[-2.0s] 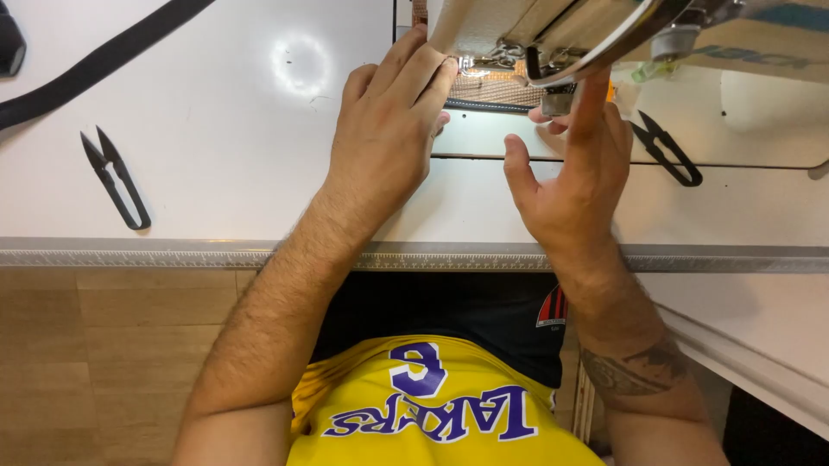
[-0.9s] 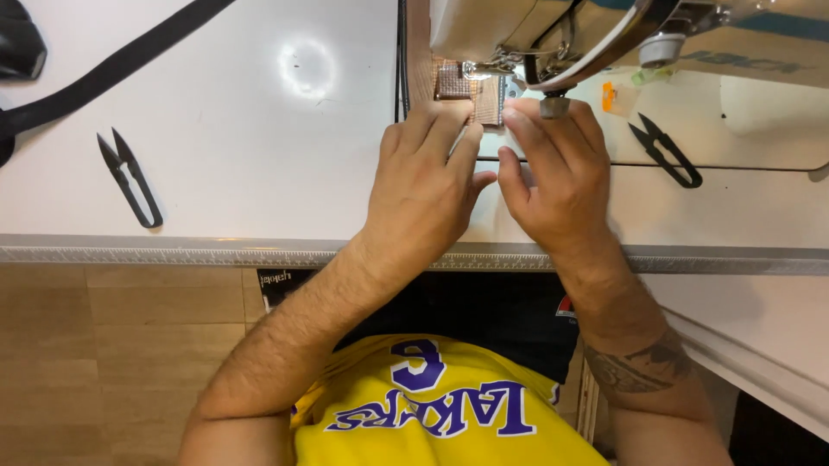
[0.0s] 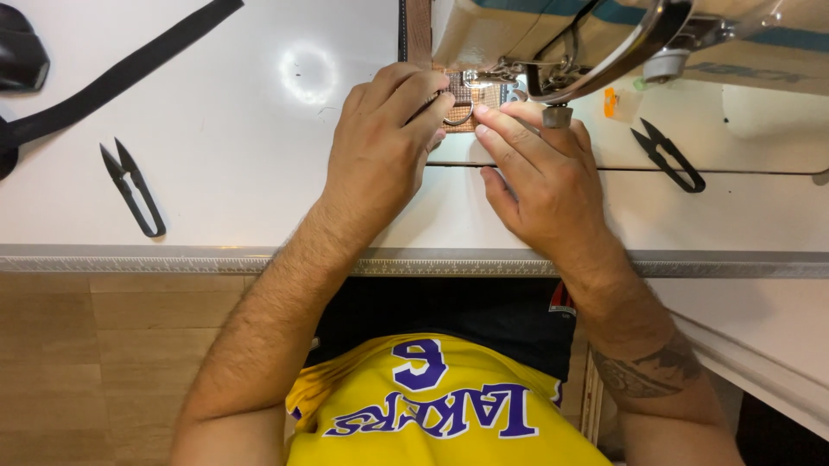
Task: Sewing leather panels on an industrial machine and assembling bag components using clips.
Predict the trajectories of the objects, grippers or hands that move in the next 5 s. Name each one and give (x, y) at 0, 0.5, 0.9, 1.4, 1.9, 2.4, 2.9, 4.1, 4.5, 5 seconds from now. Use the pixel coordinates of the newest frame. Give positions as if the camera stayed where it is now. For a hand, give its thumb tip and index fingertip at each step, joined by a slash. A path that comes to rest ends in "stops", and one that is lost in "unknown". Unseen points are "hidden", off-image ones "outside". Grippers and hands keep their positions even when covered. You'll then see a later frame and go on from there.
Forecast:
brown woven bag panel with black zipper edge and D-ring: (456, 73) (455, 74) (455, 71) (455, 72) (455, 69) (455, 68) (455, 73) (439, 89) stops
left hand: (432, 130)/(446, 103) (429, 128)/(449, 103) (423, 118)/(446, 99) (416, 112)/(447, 91) (411, 108)/(446, 83) (413, 105)/(443, 79) (431, 115)/(432, 75) (447, 157)/(450, 116) (447, 162)/(455, 107) (448, 160)/(453, 108)
right hand: (486, 158)/(476, 129) (493, 157)/(476, 125) (491, 154)/(477, 123) (485, 156)/(476, 122) (484, 157)/(477, 120) (485, 158)/(479, 117) (498, 156)/(485, 116) (483, 162)/(494, 112) (486, 165)/(485, 123) (474, 171)/(478, 124)

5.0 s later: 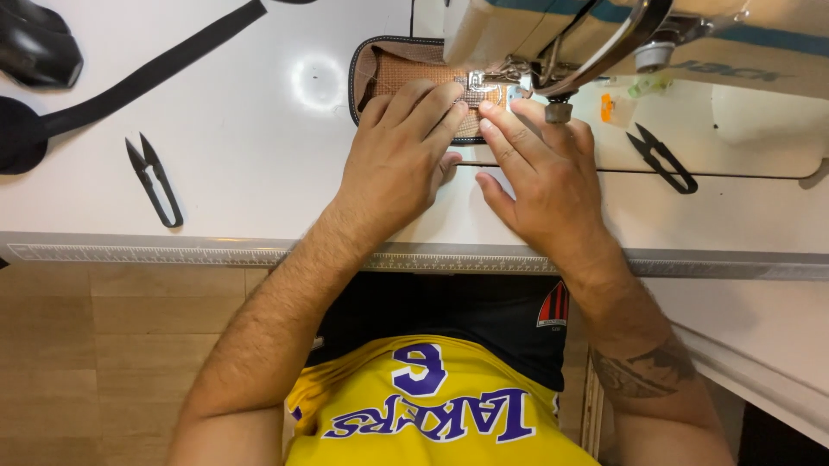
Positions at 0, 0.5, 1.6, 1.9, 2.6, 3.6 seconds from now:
brown woven bag panel with black zipper edge and D-ring: (448, 89) (451, 86) (450, 75) (449, 71) (448, 70) (461, 125)
left hand: (453, 158)/(460, 108) (453, 149)/(459, 103) (448, 129)/(455, 88) (448, 129)/(456, 84) (434, 118)/(442, 80) (538, 236)/(525, 173)
right hand: (479, 167)/(482, 123) (479, 168)/(485, 118) (480, 165)/(487, 113) (480, 163)/(487, 112) (489, 159)/(495, 115) (527, 140)/(523, 116)

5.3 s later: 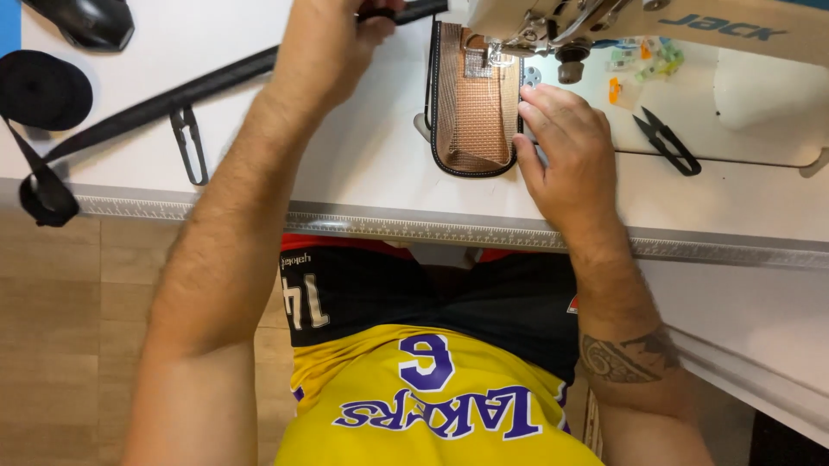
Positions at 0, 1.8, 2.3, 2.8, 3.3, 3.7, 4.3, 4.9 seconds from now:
black webbing tape with roll: (214, 82) (246, 93) (248, 90) (248, 89) (248, 89) (246, 94) (254, 92) (256, 88)
left hand: (405, 33)/(413, 16) (467, 35)/(459, 37) (458, 22)/(447, 33) unknown
right hand: (519, 133)/(518, 107) (532, 101)/(528, 73) (530, 105)/(527, 78) (530, 106)/(527, 79) (528, 105)/(523, 80) (518, 112)/(517, 85) (512, 114)/(503, 98) (513, 114)/(505, 99)

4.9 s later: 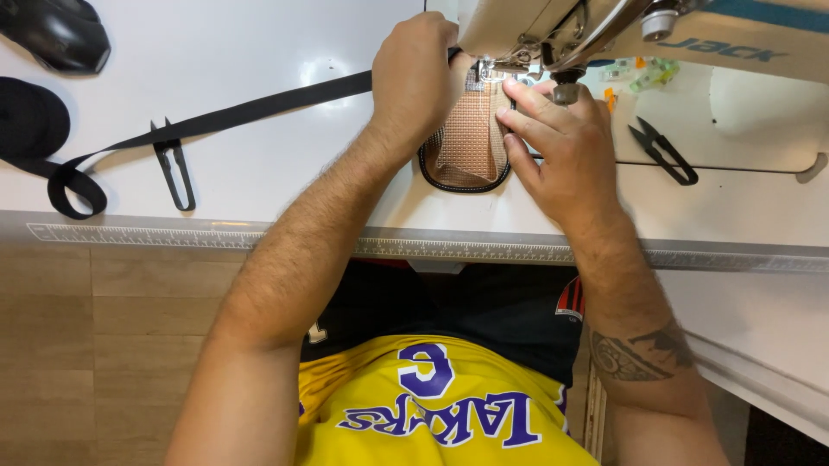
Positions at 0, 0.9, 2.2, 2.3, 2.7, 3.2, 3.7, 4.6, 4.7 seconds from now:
black webbing tape with roll: (240, 113) (243, 99) (245, 78) stops
left hand: (456, 61)/(432, 69) (456, 128)/(458, 88) (462, 121)/(459, 87) (463, 120)/(460, 83) (460, 119)/(461, 80) stops
right hand: (506, 131)/(498, 115) (511, 133)/(501, 114) (508, 139)/(501, 107) (508, 139)/(502, 106) (508, 140)/(501, 105) (516, 136)/(512, 100) (554, 128)/(552, 106) stops

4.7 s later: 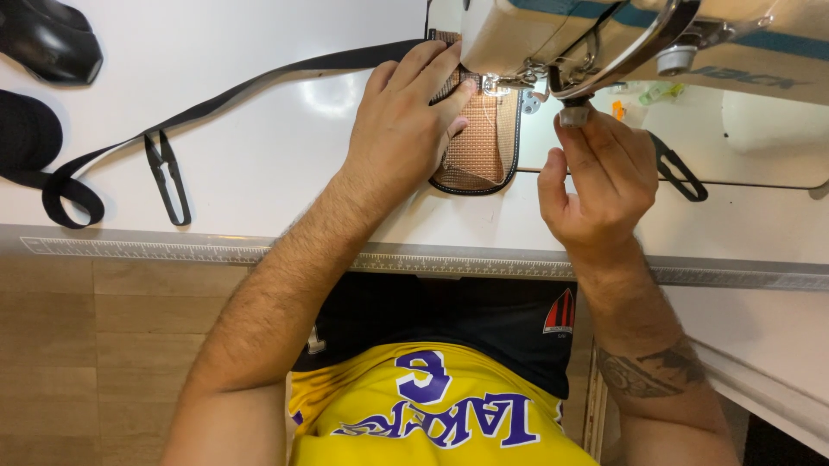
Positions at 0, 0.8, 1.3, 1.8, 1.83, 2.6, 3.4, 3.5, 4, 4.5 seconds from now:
brown woven bag panel with black zipper edge and D-ring: (474, 115) (472, 111) (474, 114) (495, 129) (499, 126) (513, 100) stops
black webbing tape with roll: (237, 88) (235, 89) (228, 59) (239, 133) (239, 133) (236, 119) stops
left hand: (460, 123)/(463, 87) (460, 121)/(464, 84) (457, 102)/(448, 39) (386, 67)/(416, 20) (408, 80)/(438, 48) (464, 163)/(476, 142) (471, 161)/(481, 135) (471, 161)/(480, 134) (474, 163)/(477, 125) (476, 163)/(478, 119)
right hand: (560, 144)/(559, 121) (598, 155)/(582, 142) (471, 190)/(465, 162) (489, 179)/(511, 169) (496, 172)/(520, 165) (493, 164)/(500, 130) (493, 163)/(499, 127) (493, 163)/(499, 127) (509, 157)/(502, 126) (492, 175)/(488, 134)

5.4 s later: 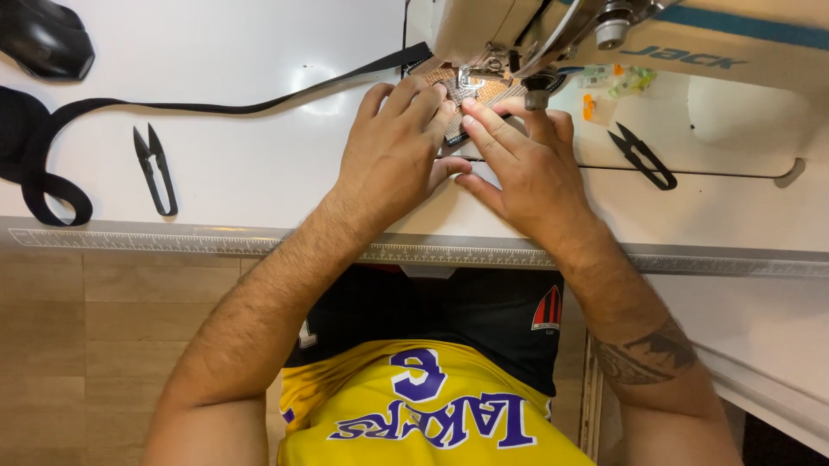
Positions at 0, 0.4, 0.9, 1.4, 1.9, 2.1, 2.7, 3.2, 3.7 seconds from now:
brown woven bag panel with black zipper edge and D-ring: (490, 88) (485, 86) (484, 81) (482, 76) stops
left hand: (467, 169)/(447, 105) (461, 156)/(444, 100) (464, 148)/(444, 96) (463, 146)/(443, 87) (465, 142)/(446, 87) (465, 137)/(444, 86) (456, 136)/(447, 78) stops
right hand: (455, 171)/(465, 118) (452, 178)/(466, 114) (453, 177)/(467, 112) (454, 171)/(476, 119) (468, 156)/(486, 116) (509, 148)/(522, 110) (505, 141)/(524, 100) stops

